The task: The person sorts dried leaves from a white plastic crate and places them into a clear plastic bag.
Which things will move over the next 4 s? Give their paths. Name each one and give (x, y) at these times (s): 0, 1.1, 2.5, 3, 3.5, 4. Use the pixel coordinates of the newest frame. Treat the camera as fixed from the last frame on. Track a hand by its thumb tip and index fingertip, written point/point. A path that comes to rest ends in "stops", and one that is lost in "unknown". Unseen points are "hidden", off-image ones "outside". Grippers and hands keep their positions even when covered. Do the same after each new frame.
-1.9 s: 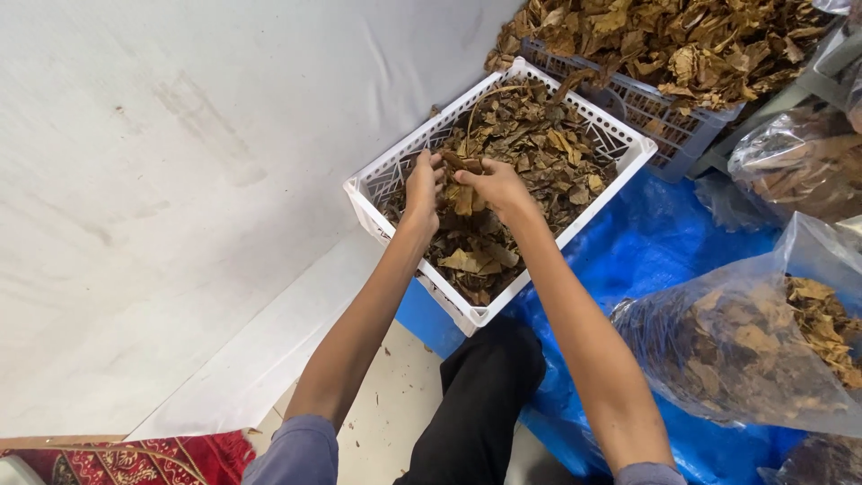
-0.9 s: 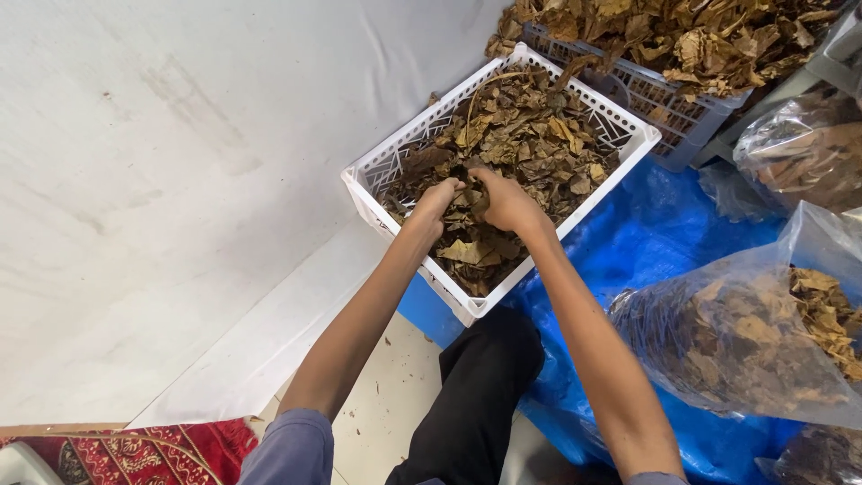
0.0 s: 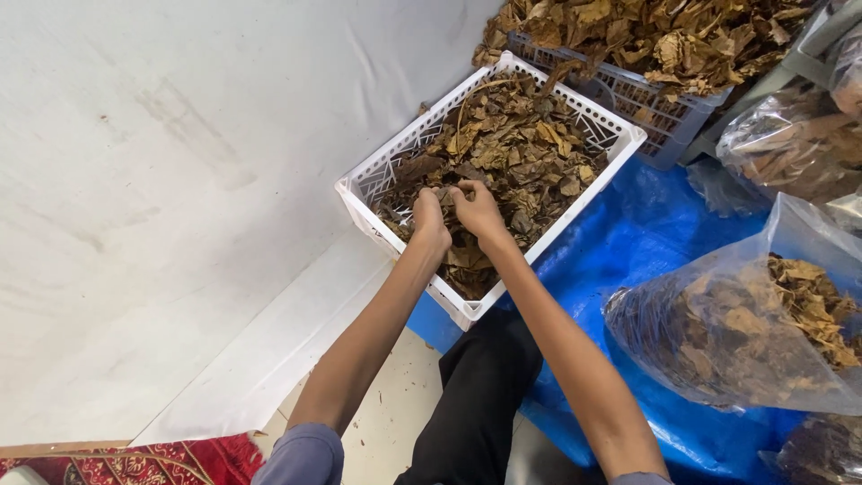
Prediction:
handful of dried leaves: (450, 206) (465, 203) (459, 192) (487, 169) (713, 162) (855, 285)
left hand: (427, 186)/(433, 187) (451, 173)/(443, 185) (427, 167)/(442, 175) (445, 130)/(462, 133) (669, 124)/(728, 130) outside
right hand: (454, 188)/(460, 185) (478, 178)/(474, 170) (466, 159)/(457, 155) (519, 141)/(532, 112) (782, 172)/(796, 130) outside

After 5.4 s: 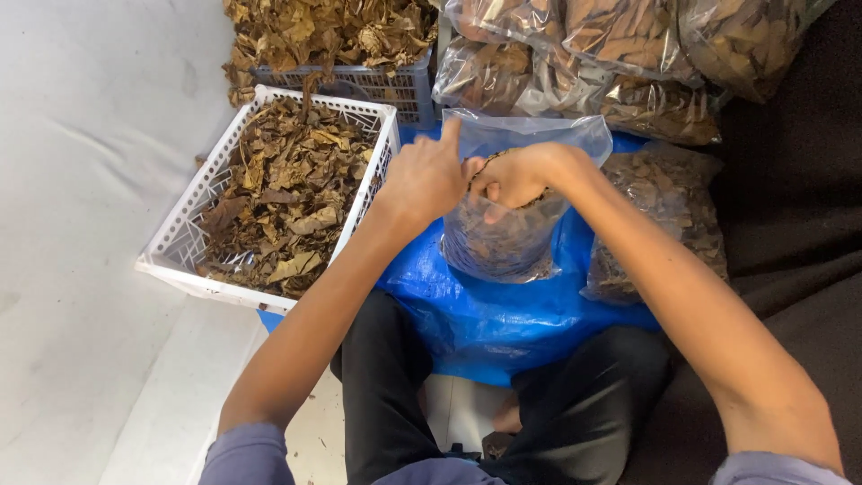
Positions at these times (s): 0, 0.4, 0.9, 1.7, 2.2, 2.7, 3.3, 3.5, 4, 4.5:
open clear plastic bag of leaves: (506, 213) (500, 217) (510, 211) (511, 203) (513, 210) (522, 203) (528, 199) (512, 192) (523, 191) (520, 191)
left hand: (473, 160)/(453, 126) (432, 170)/(452, 165) (453, 155)/(475, 145) (445, 155)/(472, 144) (448, 159)/(473, 148) (366, 131)/(377, 127) (350, 214)/(350, 190) (363, 191)/(370, 163) (369, 187)/(373, 181) (339, 175)/(341, 167)
right hand: (489, 222)/(479, 206) (470, 205)/(465, 181) (492, 223)/(493, 211) (541, 201)/(542, 191) (516, 191)/(500, 188) (581, 159)/(589, 156) (600, 143)/(591, 163) (574, 134)/(562, 135) (596, 153)/(588, 147) (590, 161)/(585, 152)

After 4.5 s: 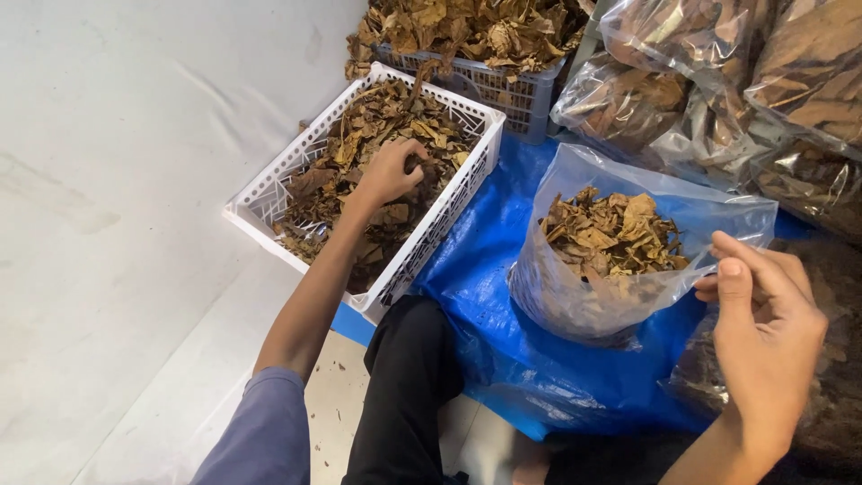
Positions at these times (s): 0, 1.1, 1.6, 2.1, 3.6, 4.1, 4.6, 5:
handful of dried leaves: hidden hidden hidden hidden hidden hidden (365, 193) (381, 207)
left hand: (416, 170)/(421, 162) (377, 174)/(382, 152) (381, 177)/(369, 148) (383, 161)/(388, 153) (353, 166)/(351, 181) (368, 168)/(374, 179) (345, 169)/(346, 184) (359, 180)/(351, 190)
right hand: (722, 258)/(719, 242) (412, 207)/(411, 172) (440, 195)/(420, 167) (407, 170)/(406, 162) (387, 190)/(409, 180) (378, 193)/(376, 174) (363, 175)/(366, 159) (374, 180)/(403, 174)

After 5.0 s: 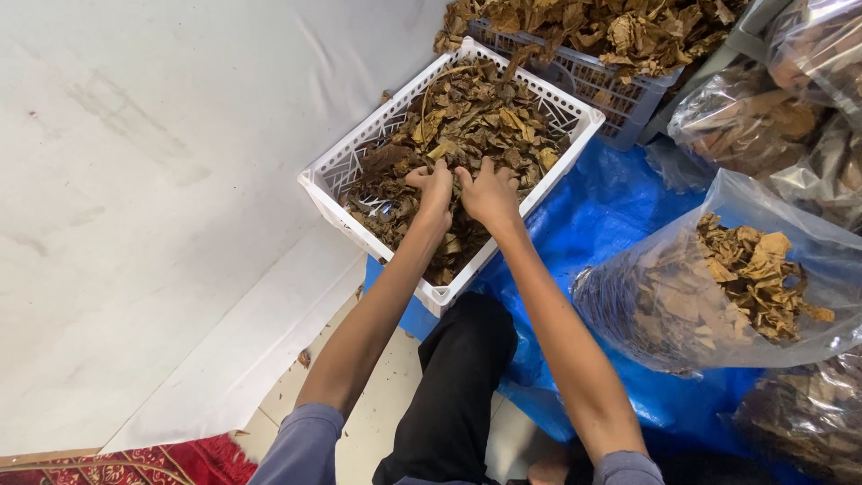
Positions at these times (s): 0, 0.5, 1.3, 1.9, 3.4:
handful of dried leaves: (457, 193) (453, 184) (460, 174) (460, 162) (839, 258)
left hand: (437, 161)/(423, 168) (432, 161)/(426, 160) (429, 151)/(429, 150) (424, 130)/(437, 137) (798, 198)/(841, 210)
right hand: (463, 165)/(488, 162) (464, 150)/(468, 150) (486, 144)/(468, 143) (485, 160)/(500, 127) outside

